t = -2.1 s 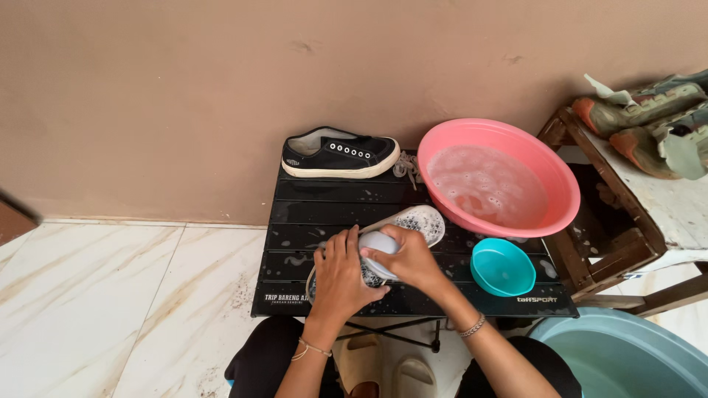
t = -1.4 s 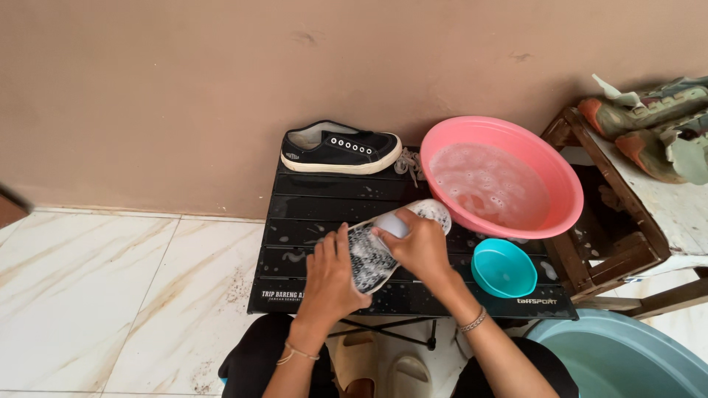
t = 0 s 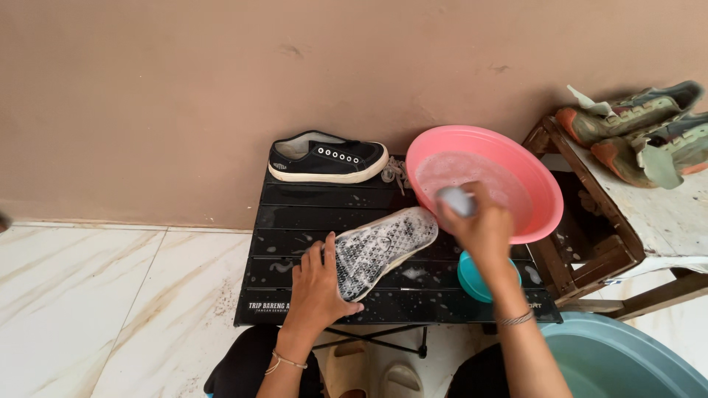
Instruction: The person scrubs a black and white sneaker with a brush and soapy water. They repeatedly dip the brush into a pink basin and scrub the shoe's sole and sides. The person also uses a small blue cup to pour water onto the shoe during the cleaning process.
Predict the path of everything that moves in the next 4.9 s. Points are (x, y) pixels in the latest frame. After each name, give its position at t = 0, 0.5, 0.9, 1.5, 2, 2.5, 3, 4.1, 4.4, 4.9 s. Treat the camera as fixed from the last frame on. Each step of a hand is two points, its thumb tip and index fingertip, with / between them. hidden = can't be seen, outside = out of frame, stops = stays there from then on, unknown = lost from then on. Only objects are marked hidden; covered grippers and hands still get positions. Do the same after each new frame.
black and white sneaker: (371, 251) (370, 253) (348, 258) (347, 257) (349, 259) stops
white scrub brush: (456, 201) (454, 205) (425, 223) (382, 255) (397, 239) (402, 224) (395, 229) (421, 217) (375, 241) (373, 243)
left hand: (362, 308)/(332, 236) (367, 296)/(357, 228) (347, 300)/(331, 234) (346, 299)/(333, 234) (347, 301)/(337, 236) (355, 304)/(340, 237) (353, 304)/(341, 236) (357, 303)/(345, 236) (351, 303)/(344, 237) (350, 302)/(345, 236)
right hand: (440, 202)/(461, 194) (439, 217)/(451, 198) (412, 228)/(429, 215) (363, 264)/(375, 247) (381, 245)/(392, 231) (385, 226)/(405, 225) (382, 232)/(398, 226) (409, 216)/(427, 212) (354, 251)/(366, 237) (355, 252)/(367, 239)

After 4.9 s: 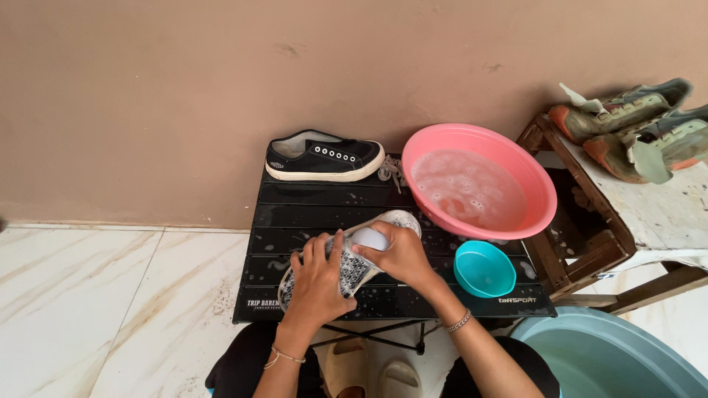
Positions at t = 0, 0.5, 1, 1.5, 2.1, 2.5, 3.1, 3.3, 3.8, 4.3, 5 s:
black and white sneaker: (351, 259) (351, 258) (353, 256) (352, 253) (365, 253) stops
white scrub brush: (370, 240) (368, 238) (377, 237) (377, 246) (370, 238) (395, 227) (341, 269) (372, 234) (346, 261) (322, 307) (319, 303)
left hand: (348, 298)/(341, 233) (349, 298)/(342, 234) (355, 298)/(338, 228) (350, 308)/(325, 233) (363, 299)/(341, 232) (358, 288)/(317, 245) (347, 288)/(333, 247) (350, 286)/(326, 236) (328, 254)/(330, 237) (330, 259)/(336, 254) (327, 258)/(330, 251)
right hand: (352, 249)/(363, 236) (351, 247)/(362, 231) (363, 243)/(372, 229) (363, 254)/(374, 240) (355, 246)/(370, 230) (377, 234)/(398, 222) (329, 283)/(340, 269) (358, 240)/(373, 232) (330, 270)/(341, 258) (310, 320)/(316, 309) (310, 319)/(314, 306)

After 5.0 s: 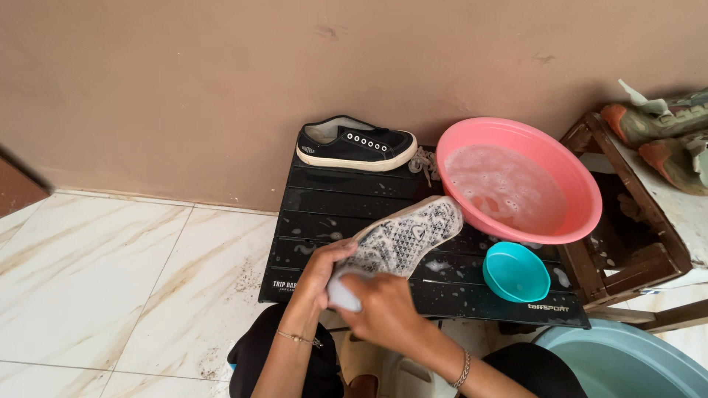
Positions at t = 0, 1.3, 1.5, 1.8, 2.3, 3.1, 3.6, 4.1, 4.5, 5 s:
black and white sneaker: (395, 245) (394, 243) (392, 241) (389, 239) (386, 234) (395, 225) (400, 222) stops
white scrub brush: (346, 291) (366, 296) (401, 264) (395, 260) (512, 197) (429, 215) (402, 242) (409, 250) (412, 260) (422, 235)
left hand: (354, 247)/(357, 240) (355, 240)/(350, 242) (352, 237)/(351, 244) (350, 232)/(342, 239) (361, 234)/(347, 223) (385, 266)/(376, 234) (382, 263)/(378, 248) (386, 267)/(383, 243) stops
right hand: (336, 306)/(341, 293) (352, 313)/(357, 298) (386, 279)/(394, 262) (379, 272)/(390, 259) (492, 199)/(517, 189) (416, 219)/(431, 206) (375, 249)/(388, 234) (384, 261)/(394, 247) (393, 279)/(399, 263) (405, 243)/(413, 232)

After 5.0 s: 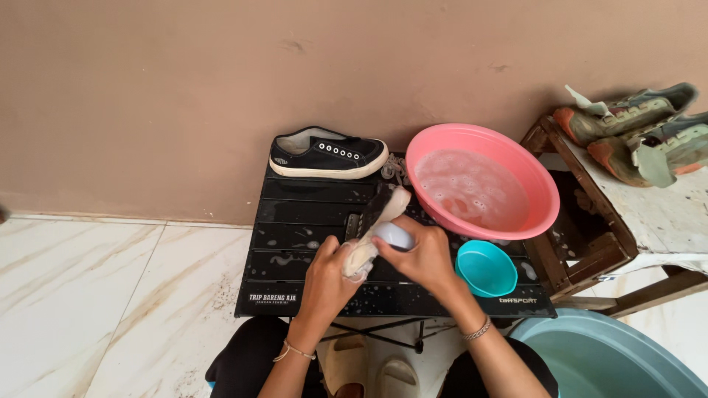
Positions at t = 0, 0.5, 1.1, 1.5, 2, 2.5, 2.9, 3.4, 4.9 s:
black and white sneaker: (373, 228) (377, 230) (370, 231) (371, 231) (372, 226) (374, 226) (385, 230) (379, 228) (358, 225)
white scrub brush: (393, 235) (391, 239) (391, 241) (371, 260) (367, 257) (378, 249) (381, 267) (368, 278) (371, 254)
left hand: (361, 272)/(358, 248) (355, 276)/(365, 249) (346, 280)/(352, 252) (352, 278)/(353, 254) (356, 269)/(350, 248) (360, 285)/(350, 254) (362, 274)/(359, 261) (367, 271)/(361, 245) (331, 243)/(355, 245)
right hand: (376, 245)/(384, 233) (374, 244)/(373, 236) (370, 249)/(377, 242) (353, 273)/(363, 267) (353, 267)/(363, 254) (361, 253)/(373, 241) (363, 272)/(377, 263) (352, 290)/(361, 270) (351, 264)/(367, 252)

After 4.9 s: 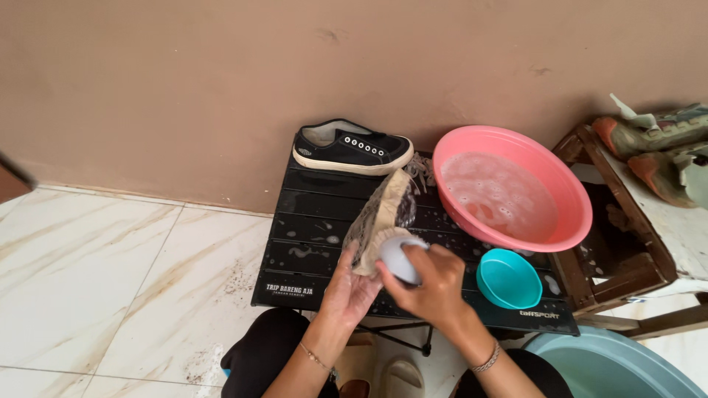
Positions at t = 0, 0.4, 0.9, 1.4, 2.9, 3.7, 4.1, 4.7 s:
black and white sneaker: (383, 223) (384, 220) (383, 224) (381, 227) (396, 232) (394, 241) stops
white scrub brush: (400, 255) (393, 265) (406, 251) (419, 238) (403, 270) (451, 256) (444, 265) (444, 265)
small blue cup: (509, 279) (509, 279) (509, 279) (509, 279) (509, 279) (509, 279) (510, 274) (491, 261)
left hand: (354, 240)/(377, 244) (357, 235)/(402, 242) (364, 247)/(382, 251) (360, 250)/(365, 260) (386, 287)/(345, 231) (374, 286)/(351, 226) (370, 259)/(346, 222) (381, 263)/(385, 246)
right hand: (378, 264)/(396, 253) (369, 275)/(389, 268) (383, 258)/(407, 253) (395, 241)/(406, 237) (382, 287)/(389, 272) (433, 238)/(455, 237) (477, 279)/(487, 275) (482, 281)/(472, 267)

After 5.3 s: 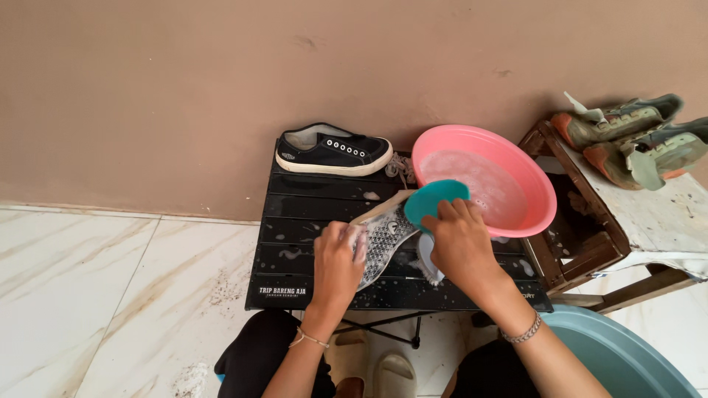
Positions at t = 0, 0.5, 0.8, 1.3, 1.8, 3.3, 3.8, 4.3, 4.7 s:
black and white sneaker: (377, 238) (366, 248) (366, 248) (376, 235) (376, 247) hidden hidden (181, 273) (303, 237)
small blue cup: (436, 205) (391, 219) (405, 209) (430, 198) (393, 201) (431, 286) (399, 312) (426, 269) (467, 245)
left hand: (363, 239)/(364, 234) (374, 230)/(375, 226) (374, 219)/(380, 219) (365, 247)/(359, 224) (356, 241)/(344, 222) unknown
right hand: (443, 233)/(430, 230) (401, 248)/(405, 200) (426, 208)/(430, 194) (436, 201)/(455, 184) (389, 217)/(409, 187) (417, 308)/(431, 279) (396, 317)/(399, 298) (440, 280)/(435, 273) (478, 253)/(468, 254)

